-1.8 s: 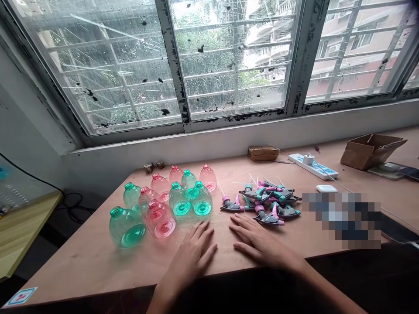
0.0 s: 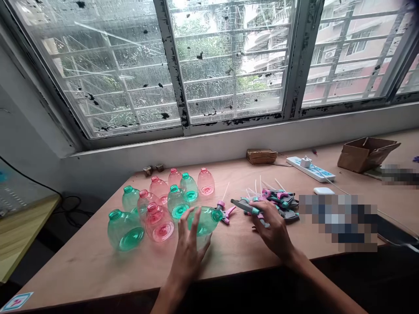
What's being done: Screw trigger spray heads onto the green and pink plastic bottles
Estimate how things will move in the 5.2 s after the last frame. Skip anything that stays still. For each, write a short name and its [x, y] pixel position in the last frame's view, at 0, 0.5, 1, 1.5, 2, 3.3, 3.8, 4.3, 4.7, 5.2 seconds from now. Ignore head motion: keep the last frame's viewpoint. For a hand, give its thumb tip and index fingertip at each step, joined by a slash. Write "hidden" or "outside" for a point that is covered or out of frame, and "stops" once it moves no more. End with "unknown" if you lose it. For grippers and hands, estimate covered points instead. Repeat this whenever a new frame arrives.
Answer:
green plastic bottle: [204, 221] [205, 221] [205, 220] [207, 221] [209, 224] [219, 239] stops
grey and teal trigger spray head: [247, 208] [285, 196] [282, 201] [274, 206] [264, 208] [258, 236] stops
left hand: [208, 231]/[201, 208] [207, 232]/[198, 209] [208, 231]/[199, 208] [209, 232]/[200, 208] [212, 236]/[195, 208] [213, 250]/[202, 220] [219, 269]/[202, 221] [217, 264]/[202, 218] [214, 256]/[202, 220] [206, 252]/[197, 216]
right hand: [252, 212]/[248, 205] [280, 202]/[278, 197] [282, 207]/[276, 206] [273, 211]/[273, 208] [262, 212]/[262, 209] [241, 240]/[242, 234] [244, 244]/[246, 236] stops

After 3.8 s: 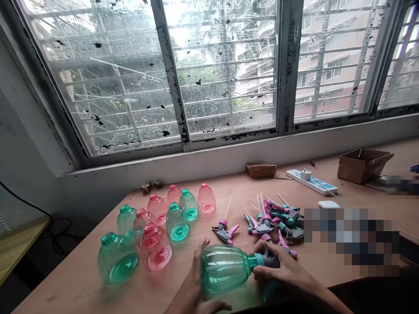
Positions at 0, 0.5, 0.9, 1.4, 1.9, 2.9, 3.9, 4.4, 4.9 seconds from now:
green plastic bottle: [226, 268] [225, 265] [227, 266] [227, 267] [228, 268] [227, 267] [229, 260] stops
left hand: [227, 304]/[205, 242] [224, 297]/[205, 239] [220, 287]/[205, 241] [210, 281]/[200, 237] [223, 294]/[200, 237] [224, 292]/[206, 239] [219, 283]/[203, 237] [219, 286]/[204, 239] [220, 287]/[204, 238]
right hand: [253, 270]/[255, 261] [253, 267]/[251, 256] [254, 268]/[251, 256] [255, 271]/[253, 259] [255, 266]/[255, 257] [256, 268]/[254, 257] [255, 262]/[255, 252] [255, 264]/[254, 254] [256, 264]/[255, 256]

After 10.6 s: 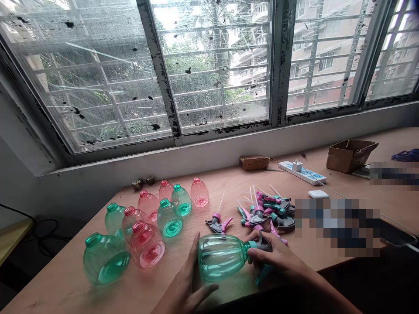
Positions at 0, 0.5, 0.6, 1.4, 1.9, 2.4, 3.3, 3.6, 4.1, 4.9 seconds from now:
left hand: [214, 284]/[195, 234] [211, 281]/[196, 233] [213, 284]/[195, 233] [213, 281]/[194, 233] [212, 281]/[195, 234] [213, 278]/[196, 233] [210, 277]/[197, 234] [211, 277]/[197, 236] [209, 275]/[199, 237] [212, 281]/[196, 235]

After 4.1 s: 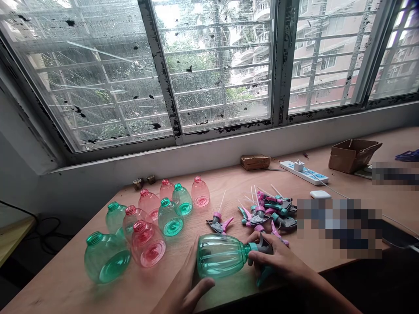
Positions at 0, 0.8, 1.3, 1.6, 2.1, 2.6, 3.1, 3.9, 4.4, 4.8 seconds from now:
left hand: [209, 275]/[200, 237] [212, 281]/[196, 235] [213, 283]/[197, 235] [213, 281]/[200, 236] [211, 282]/[194, 234] [212, 281]/[196, 235] [212, 285]/[196, 236] [212, 278]/[197, 234] stops

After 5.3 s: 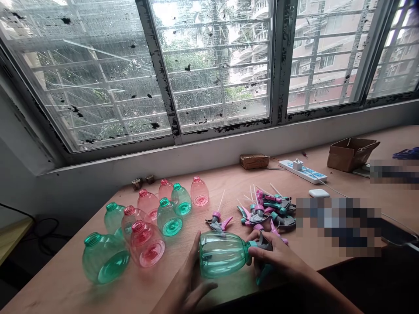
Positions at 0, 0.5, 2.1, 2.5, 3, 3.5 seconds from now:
green plastic bottle: [223, 254] [224, 255] [223, 259] [223, 260] [208, 288] [202, 281]
grey and teal trigger spray head: [263, 248] [263, 248] [263, 249] [265, 250] [267, 285] [253, 264]
left hand: [212, 282]/[197, 232] [214, 285]/[195, 233] [213, 286]/[199, 235] [211, 293]/[199, 235] unknown
right hand: [248, 251]/[248, 248] [248, 250]/[249, 247] [249, 252]/[248, 249] [248, 264]/[247, 251] [250, 300]/[246, 280] [255, 270]/[250, 260]

